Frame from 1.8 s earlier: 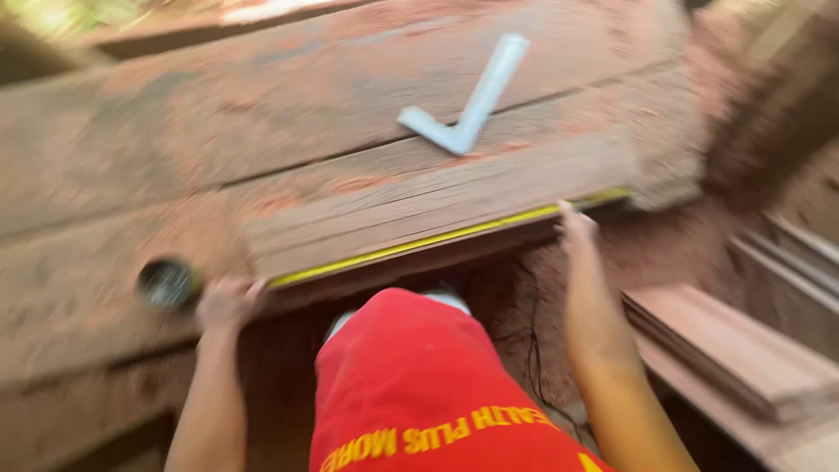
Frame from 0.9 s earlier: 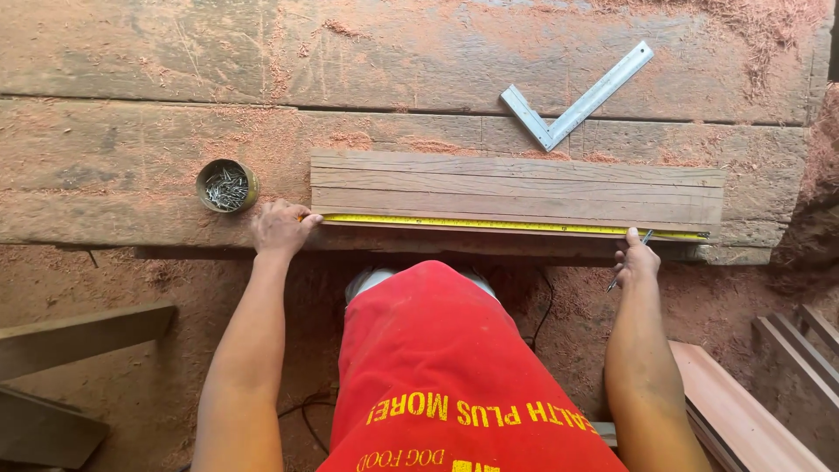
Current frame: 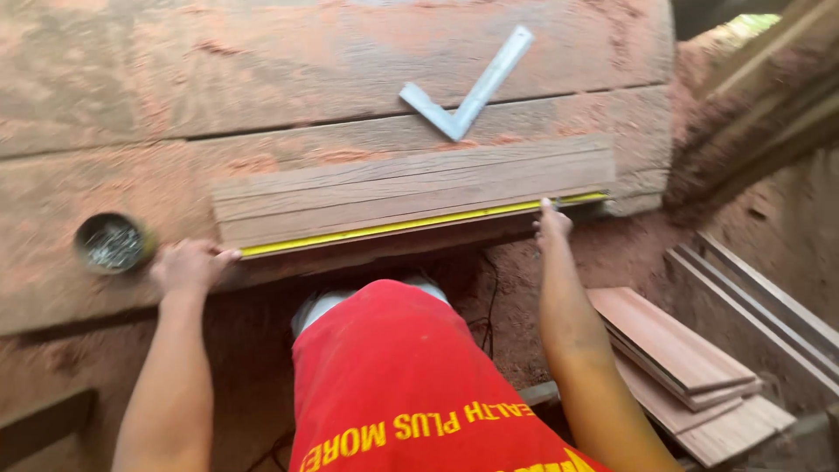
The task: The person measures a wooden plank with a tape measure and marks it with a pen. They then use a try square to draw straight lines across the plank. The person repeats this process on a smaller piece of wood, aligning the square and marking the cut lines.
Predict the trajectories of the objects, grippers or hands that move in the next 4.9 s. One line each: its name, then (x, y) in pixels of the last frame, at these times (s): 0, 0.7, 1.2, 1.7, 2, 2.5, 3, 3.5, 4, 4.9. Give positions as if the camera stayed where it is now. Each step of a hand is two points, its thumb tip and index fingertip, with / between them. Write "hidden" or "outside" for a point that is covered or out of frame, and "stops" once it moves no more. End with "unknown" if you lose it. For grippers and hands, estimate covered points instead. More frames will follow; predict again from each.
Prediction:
silver pen: (556, 216) (552, 228) (553, 227) (468, 234) (432, 233) (401, 240) (390, 246) (391, 245) (392, 244) (383, 247)
right hand: (544, 199)/(542, 210) (548, 198)/(544, 210) (557, 197)/(547, 212) (496, 220)/(456, 232) (425, 217)/(412, 227) (373, 234)/(374, 228) (365, 239)/(369, 233) stops

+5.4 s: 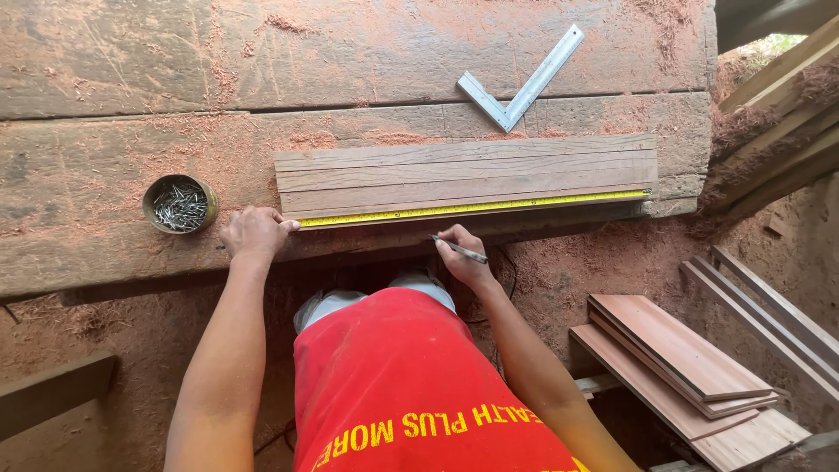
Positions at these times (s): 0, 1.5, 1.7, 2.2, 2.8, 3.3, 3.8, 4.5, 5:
orange and black tape measure with yellow blade: (465, 208) (469, 210) (469, 209) (468, 209) (467, 210) (468, 211) (466, 212) (471, 207) (448, 215)
silver pen: (460, 249) (448, 237) (448, 237) (447, 235) (446, 237) (441, 239) (462, 260) (488, 263) (496, 250)
left hand: (299, 227)/(283, 224) (298, 227)/(282, 225) (298, 228)/(282, 225) (297, 226)/(282, 224) (296, 227)/(281, 226) (297, 228)/(281, 227) (299, 226)/(282, 225) (293, 221)/(277, 218) (277, 225)/(256, 220)
right hand: (438, 239)/(442, 235) (425, 227)/(428, 220) (425, 226)/(428, 220) (425, 226)/(427, 221) (424, 228)/(427, 223) (422, 228)/(425, 221) (444, 255)/(450, 254) (481, 248)/(478, 246) (488, 238)/(483, 235)

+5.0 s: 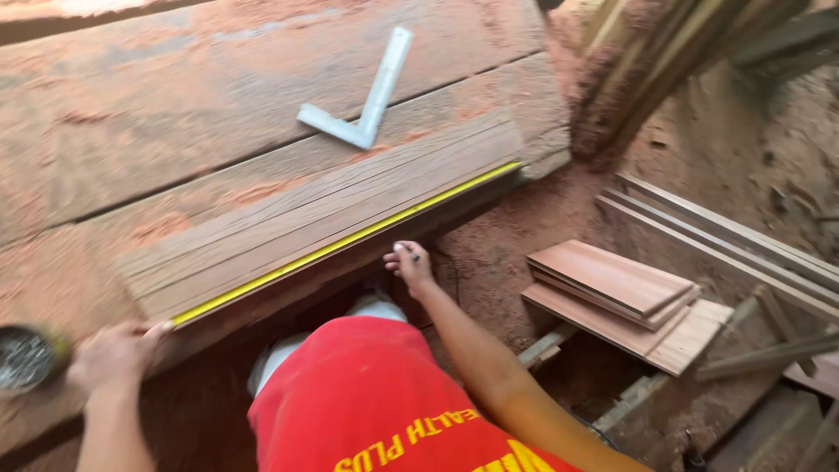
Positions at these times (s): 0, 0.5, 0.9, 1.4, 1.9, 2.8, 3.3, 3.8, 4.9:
silver pen: (410, 253) (418, 248) (415, 246) (402, 251) (400, 258) (396, 263) (403, 255) (404, 248) (411, 211)
right hand: (397, 245)/(394, 244) (404, 234)/(403, 239) (403, 233)/(401, 240) (398, 241)/(402, 241) (387, 258)/(394, 244) (385, 259)/(391, 253) (392, 252)/(399, 245) (390, 245)/(399, 238) (397, 202)/(403, 214)

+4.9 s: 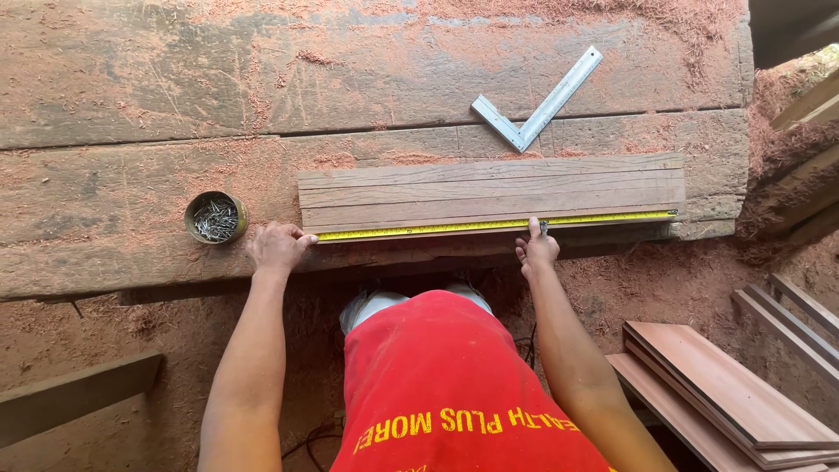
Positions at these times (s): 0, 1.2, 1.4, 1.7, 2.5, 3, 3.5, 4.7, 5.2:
orange and black tape measure with yellow blade: (489, 226) (450, 233) (477, 236) (473, 261) (332, 240) (292, 214) (255, 189) stops
silver pen: (543, 229) (527, 235) (528, 234) (625, 245) (462, 256) (551, 292) (556, 343) (448, 280) (469, 272)
metal try square: (548, 110) (548, 110) (548, 110) (548, 110) (548, 110) (548, 110) (545, 107) (415, 200) (413, 207)
left hand: (316, 240)/(303, 238) (305, 238)/(289, 238) (312, 249)/(296, 245) (293, 286)/(284, 286) (346, 237)/(318, 210) (291, 159)/(276, 149) (491, 137)/(498, 132) (422, 243)/(433, 255) (447, 287)/(451, 255)
right hand: (533, 216)/(532, 230) (521, 227)/(520, 237) (527, 225)/(526, 234) (618, 230)/(615, 232) (444, 240)/(446, 236) (549, 291)/(550, 281) (559, 339)/(557, 335) (435, 282)/(438, 264) (459, 272)/(457, 260)

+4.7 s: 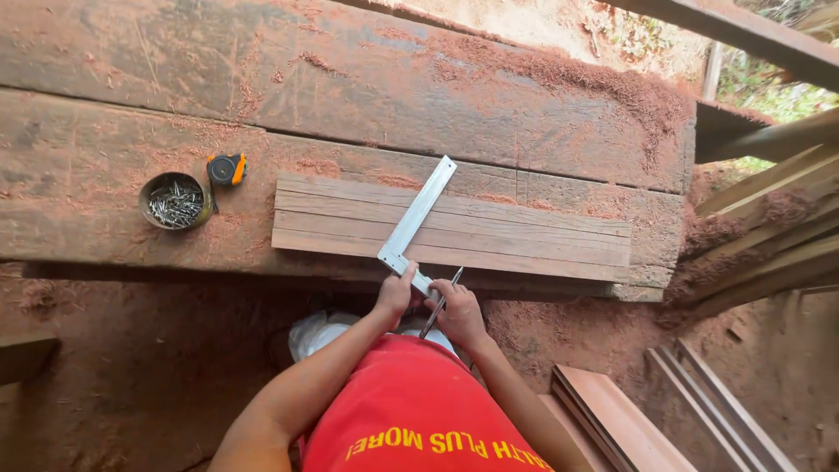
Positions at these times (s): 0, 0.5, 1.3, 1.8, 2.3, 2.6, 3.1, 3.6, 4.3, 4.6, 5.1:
silver pen: (440, 303) (457, 298) (468, 279) (472, 248) (470, 245) (471, 242) (471, 228) (398, 246) (394, 244) (391, 241) (397, 198)
left hand: (413, 263)/(420, 277) (430, 311)/(439, 279) (433, 292)/(444, 275) (435, 299)/(441, 277) (441, 303)/(445, 282) (439, 297)/(445, 281) (441, 299)/(448, 282) (442, 290)/(448, 272) (445, 283)/(450, 268) (445, 287)/(451, 271) (447, 288)/(453, 276)
right hand: (427, 303)/(433, 286) (447, 297)/(448, 285) (456, 293)/(452, 278) (460, 267)/(462, 240) (463, 267)/(460, 237) (462, 266)/(460, 235) (459, 236)/(457, 215) (393, 261)/(389, 255) (390, 267)/(388, 259) (388, 261)/(389, 255) (392, 221)/(395, 213)

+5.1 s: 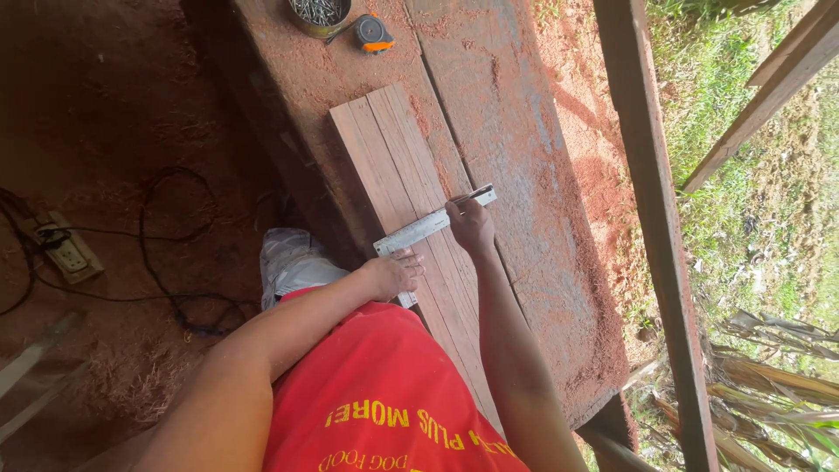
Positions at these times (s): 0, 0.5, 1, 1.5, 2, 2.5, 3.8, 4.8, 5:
silver pen: (472, 197) (484, 194) (440, 222) (426, 224) (468, 212) (409, 237) (468, 278) (417, 273) (413, 275)
metal try square: (426, 226) (429, 223) (429, 227) (436, 222) (432, 224) (435, 222) (521, 242) (426, 207) (425, 208)
left hand: (398, 292)/(410, 290) (397, 290)/(412, 289) (401, 291)/(416, 288) (405, 289)/(417, 288) (402, 292)/(418, 289) (410, 285)/(428, 286) (464, 315)/(485, 316) (401, 277)/(407, 275) (399, 277)/(406, 273)
right hand: (448, 202)/(452, 202) (467, 196)/(469, 195) (435, 216)/(441, 214) (406, 231)/(408, 228) (462, 205)/(464, 198) (411, 235)/(411, 228) (470, 279)/(459, 276) (409, 291)/(419, 277) (409, 291)/(416, 280)

